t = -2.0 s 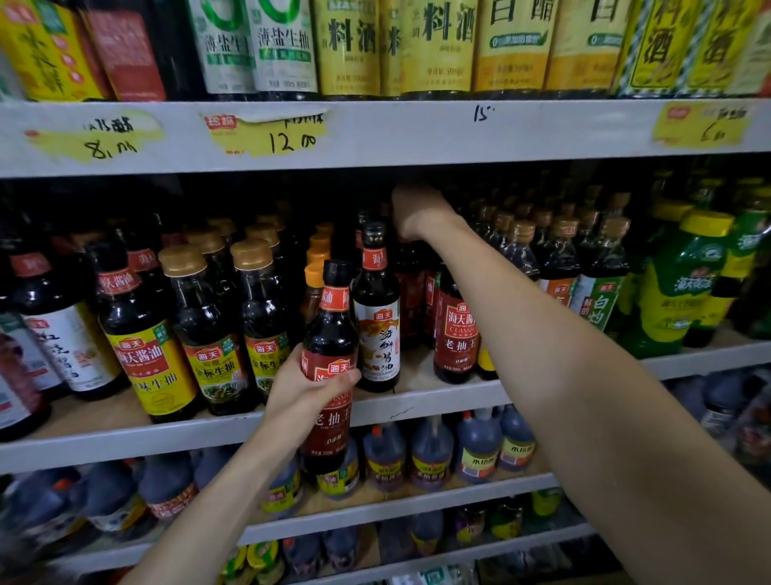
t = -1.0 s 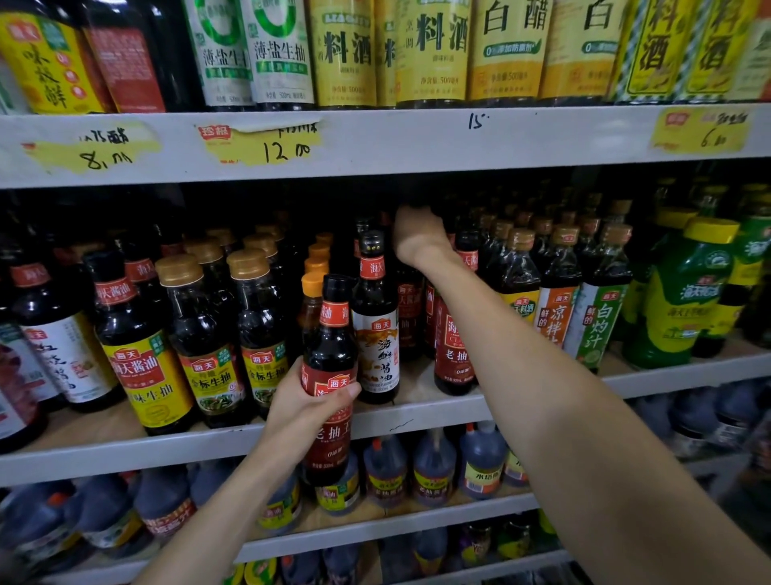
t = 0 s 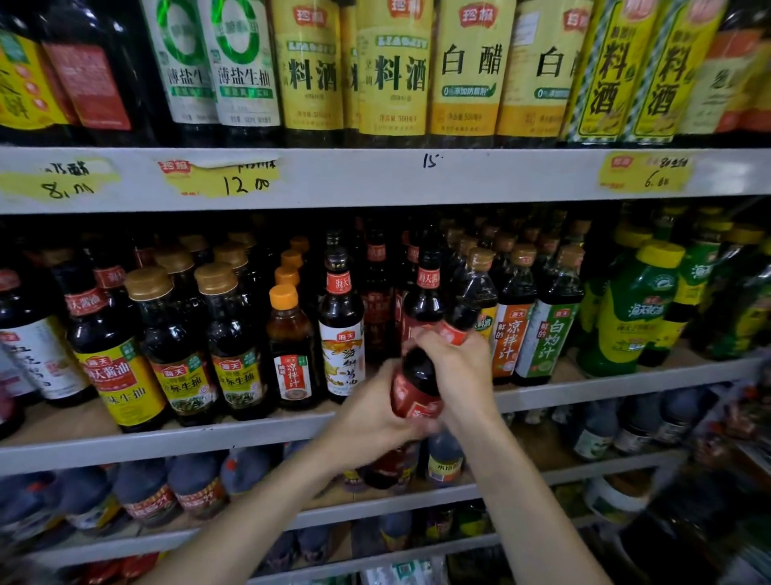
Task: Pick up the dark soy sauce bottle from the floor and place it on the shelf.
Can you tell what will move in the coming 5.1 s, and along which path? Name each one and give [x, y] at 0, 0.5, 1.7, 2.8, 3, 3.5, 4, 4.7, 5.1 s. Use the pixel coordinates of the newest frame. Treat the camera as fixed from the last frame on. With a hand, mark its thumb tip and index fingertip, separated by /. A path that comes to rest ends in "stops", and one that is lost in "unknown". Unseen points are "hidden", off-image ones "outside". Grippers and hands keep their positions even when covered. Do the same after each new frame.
dark soy sauce bottle with red label: [416, 392] [451, 404] [415, 446] [453, 437] [457, 429] stops
dark soy sauce bottle with red label: [423, 308] [425, 330] [382, 329] [371, 331] stops
dark soy sauce bottle with red label: [410, 271] [410, 271] [410, 271] [437, 306] stops
left hand: [441, 425]/[423, 369] [457, 269]/[431, 241] [403, 274]/[388, 247] [423, 240]/[421, 236] [418, 238]/[414, 236] [420, 240]/[418, 236] [416, 246]/[411, 243] [409, 247]/[407, 224] [415, 246]/[405, 226]
right hand: [412, 332]/[411, 335] [429, 347]/[429, 339] [383, 390]/[399, 329] [420, 393]/[423, 340] [425, 387]/[425, 356] [427, 382]/[429, 354] [424, 389]/[426, 363] [427, 384]/[429, 361] [430, 385]/[430, 363]

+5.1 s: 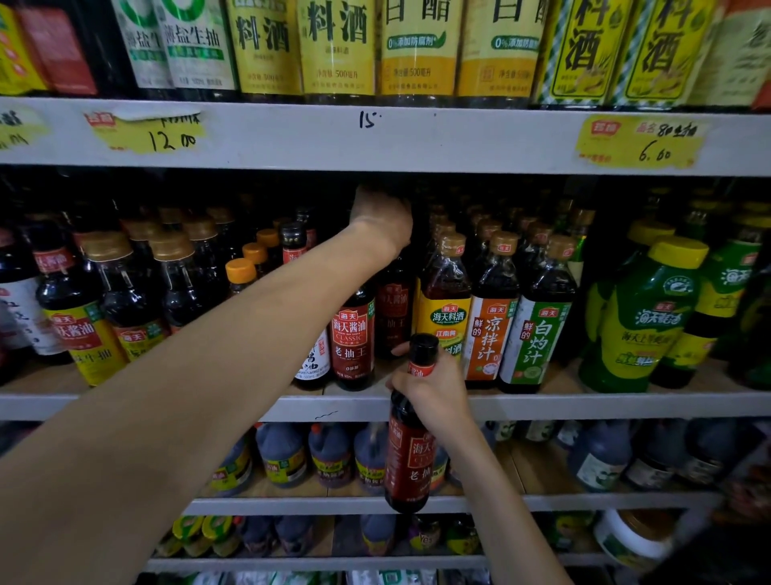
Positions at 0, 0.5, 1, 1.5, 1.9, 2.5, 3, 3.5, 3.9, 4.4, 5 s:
dark soy sauce bottle with red label: [412, 432] [420, 431] [416, 369] [406, 335] [396, 325] [397, 324] [397, 326] [397, 325] [399, 322] [396, 322] hidden
left hand: [394, 230]/[387, 209] [415, 234]/[407, 180] [413, 423]/[411, 349] [416, 371]/[387, 312] [389, 359]/[363, 335] [393, 356]/[370, 368] [342, 290]/[367, 239] [349, 294]/[360, 258] [337, 295]/[361, 258] [322, 310]/[335, 290] outside
right hand: [387, 377]/[390, 354] [395, 378]/[399, 373] [394, 326]/[404, 326] [376, 281]/[398, 276] [363, 260]/[405, 254] [386, 252]/[405, 224] [380, 245]/[406, 226] [388, 266]/[408, 218] [387, 266]/[409, 216] [393, 285]/[412, 231] outside

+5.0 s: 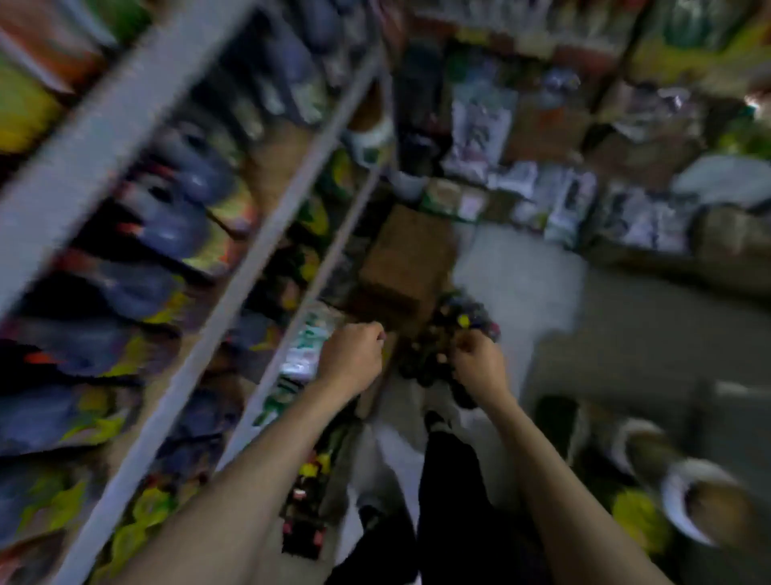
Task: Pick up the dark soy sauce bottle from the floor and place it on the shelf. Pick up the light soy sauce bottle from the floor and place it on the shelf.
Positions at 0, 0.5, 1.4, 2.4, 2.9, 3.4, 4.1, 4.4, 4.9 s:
soy sauce bottle with white label: hidden [431, 375] [426, 383] [351, 369] [8, 521] outside hidden hidden hidden
large light soy sauce jug with red handle: hidden [471, 388] [463, 399] [482, 397] outside hidden hidden hidden hidden
left hand: [379, 337]/[382, 341] [431, 391]/[433, 388] [428, 386]/[421, 379] [343, 368]/[322, 346] unknown
right hand: [457, 348]/[454, 356] [467, 396]/[482, 383] [454, 392]/[473, 398] [438, 320]/[485, 345] unknown

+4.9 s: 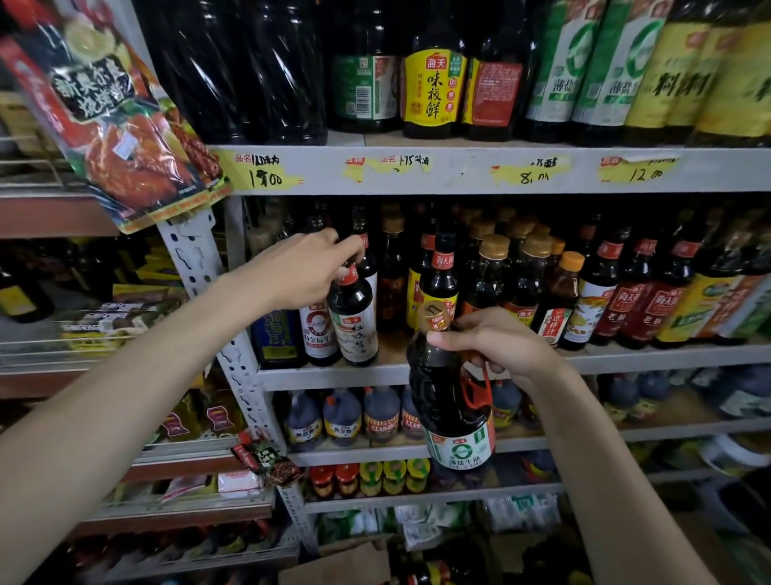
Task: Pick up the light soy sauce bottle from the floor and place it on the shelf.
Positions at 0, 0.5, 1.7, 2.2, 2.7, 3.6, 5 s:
large light soy sauce jug with red handle: [451, 392] [433, 380] [426, 316] [426, 219] [493, 12] [508, 10] [499, 22]
large light soy sauce jug with green label: [364, 60] [364, 60] [364, 60] [364, 60] [364, 60] [364, 60] [362, 35]
left hand: [345, 267]/[357, 253] [356, 253]/[367, 246] [396, 328]/[404, 303] [402, 194]/[425, 196] outside outside outside
right hand: [424, 338]/[445, 349] [406, 331]/[429, 343] [430, 215]/[436, 246] outside/[472, 63] outside outside outside

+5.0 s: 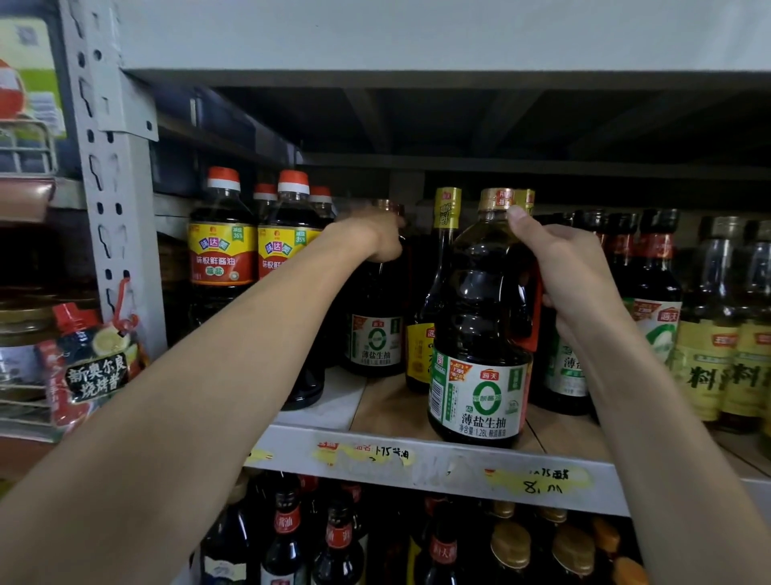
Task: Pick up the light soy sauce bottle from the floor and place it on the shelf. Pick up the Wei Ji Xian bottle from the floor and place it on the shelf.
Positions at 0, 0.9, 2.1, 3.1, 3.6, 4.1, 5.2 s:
large light soy sauce jug with red handle: [485, 323] [479, 320] [373, 308] hidden hidden hidden hidden
left hand: [392, 246]/[401, 216] [405, 251]/[412, 245] [362, 306]/[353, 271] outside outside outside outside
right hand: [512, 201]/[507, 225] [497, 270]/[501, 286] [390, 269]/[393, 271] unknown

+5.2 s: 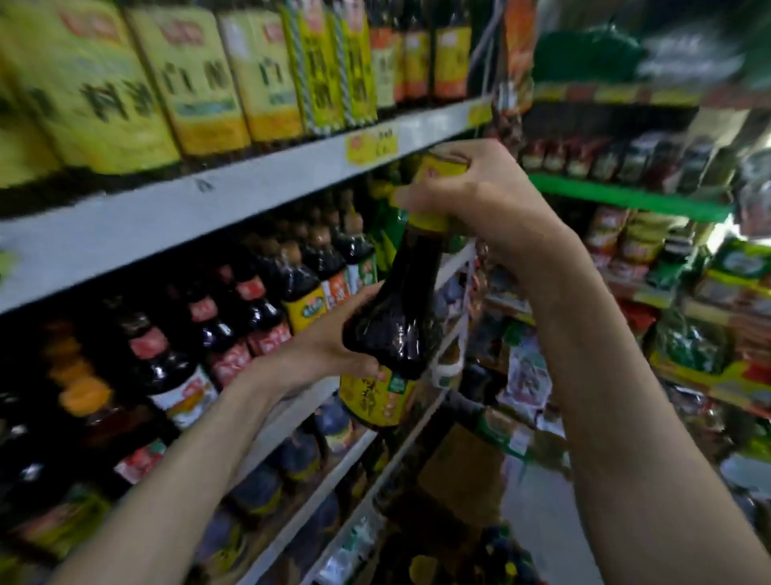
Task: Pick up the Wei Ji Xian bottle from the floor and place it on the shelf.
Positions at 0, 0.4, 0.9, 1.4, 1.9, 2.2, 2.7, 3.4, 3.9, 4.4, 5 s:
Wei Ji Xian bottle with yellow label: [400, 308] [362, 241] [126, 130] hidden hidden hidden hidden hidden hidden hidden hidden
left hand: [392, 368]/[389, 287] [373, 264]/[347, 223] [186, 182]/[67, 110] unknown
right hand: [390, 196]/[426, 199] [325, 10]/[339, 53] outside unknown

